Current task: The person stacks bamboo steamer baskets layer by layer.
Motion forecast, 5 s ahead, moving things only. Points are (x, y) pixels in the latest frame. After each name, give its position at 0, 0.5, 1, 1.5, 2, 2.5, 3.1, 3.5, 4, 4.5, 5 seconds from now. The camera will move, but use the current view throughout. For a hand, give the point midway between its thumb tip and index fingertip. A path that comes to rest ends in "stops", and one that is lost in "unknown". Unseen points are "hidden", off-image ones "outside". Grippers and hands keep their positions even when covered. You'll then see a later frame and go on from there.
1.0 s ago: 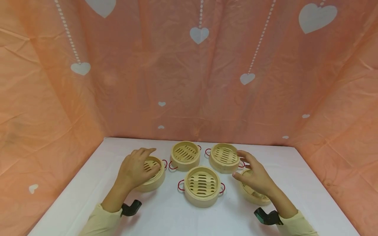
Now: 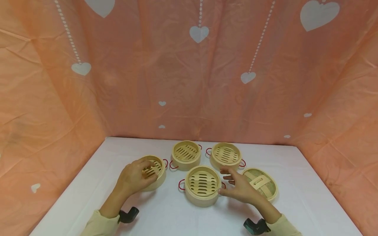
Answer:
bamboo steamer basket with red handles: (150, 173) (150, 173) (150, 173) (150, 173) (149, 173) (148, 168) (152, 164) (159, 163) (166, 162) (174, 164) (181, 168)
left hand: (153, 172) (153, 178) (153, 180) (152, 181) (149, 181) (149, 178) (153, 175) (158, 175) (166, 176) (174, 179) (179, 183)

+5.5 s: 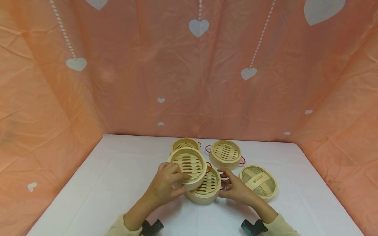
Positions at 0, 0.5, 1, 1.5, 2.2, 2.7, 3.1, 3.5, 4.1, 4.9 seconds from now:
bamboo steamer basket with red handles: (187, 168) (192, 170) (198, 172) (203, 173) stops
left hand: (185, 183) (190, 185) (196, 186) (200, 188) (201, 189) (201, 189) (193, 176) (181, 162) (179, 158) (178, 160)

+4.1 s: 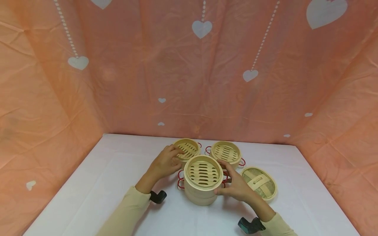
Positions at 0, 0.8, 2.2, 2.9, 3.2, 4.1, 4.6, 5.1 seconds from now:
bamboo steamer basket with red handles: (186, 151) (186, 151) (187, 150) (181, 146) (181, 142) (188, 142) (192, 145) (198, 151)
left hand: (179, 158) (179, 160) (180, 161) (177, 155) (176, 153) (183, 154) (186, 159) (188, 166)

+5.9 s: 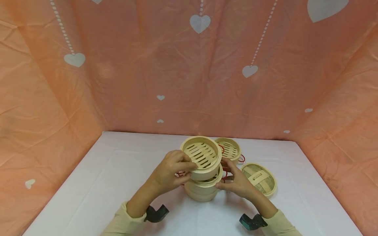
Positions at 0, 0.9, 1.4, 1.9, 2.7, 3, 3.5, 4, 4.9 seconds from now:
bamboo steamer basket with red handles: (201, 157) (204, 162) stops
left hand: (191, 171) (194, 176) (195, 177) (196, 178) (197, 178) (196, 176) (189, 162) stops
right hand: (214, 171) (215, 171) (215, 170) (215, 170) (215, 170) (216, 171) (226, 173) (232, 163) (223, 156)

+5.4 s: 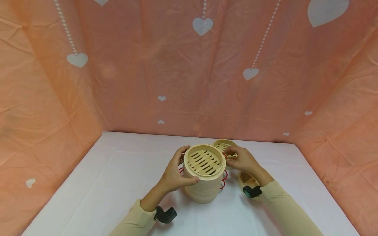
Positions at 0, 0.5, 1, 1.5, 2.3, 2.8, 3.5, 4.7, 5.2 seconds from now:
bamboo steamer basket with red handles: (226, 150) (226, 150) (226, 151) (226, 151) (230, 148) (232, 142) (236, 136) (225, 137) (216, 143)
right hand: (221, 158) (221, 161) (221, 161) (219, 161) (228, 155) (231, 150) (237, 143) (230, 148) (221, 153)

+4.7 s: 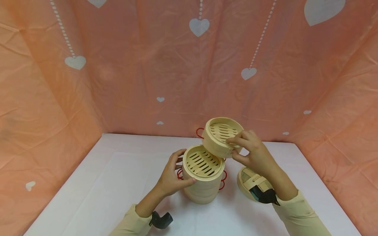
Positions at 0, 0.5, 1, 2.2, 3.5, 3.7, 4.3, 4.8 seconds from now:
bamboo steamer basket with red handles: (223, 137) (214, 143) (208, 148) (204, 154) stops
left hand: (189, 164) (189, 164) (189, 164) (189, 164) (189, 164) (186, 161) (183, 153) (185, 152)
right hand: (228, 148) (220, 154) (214, 158) (209, 166) (206, 168) (209, 166) (230, 160) (235, 170)

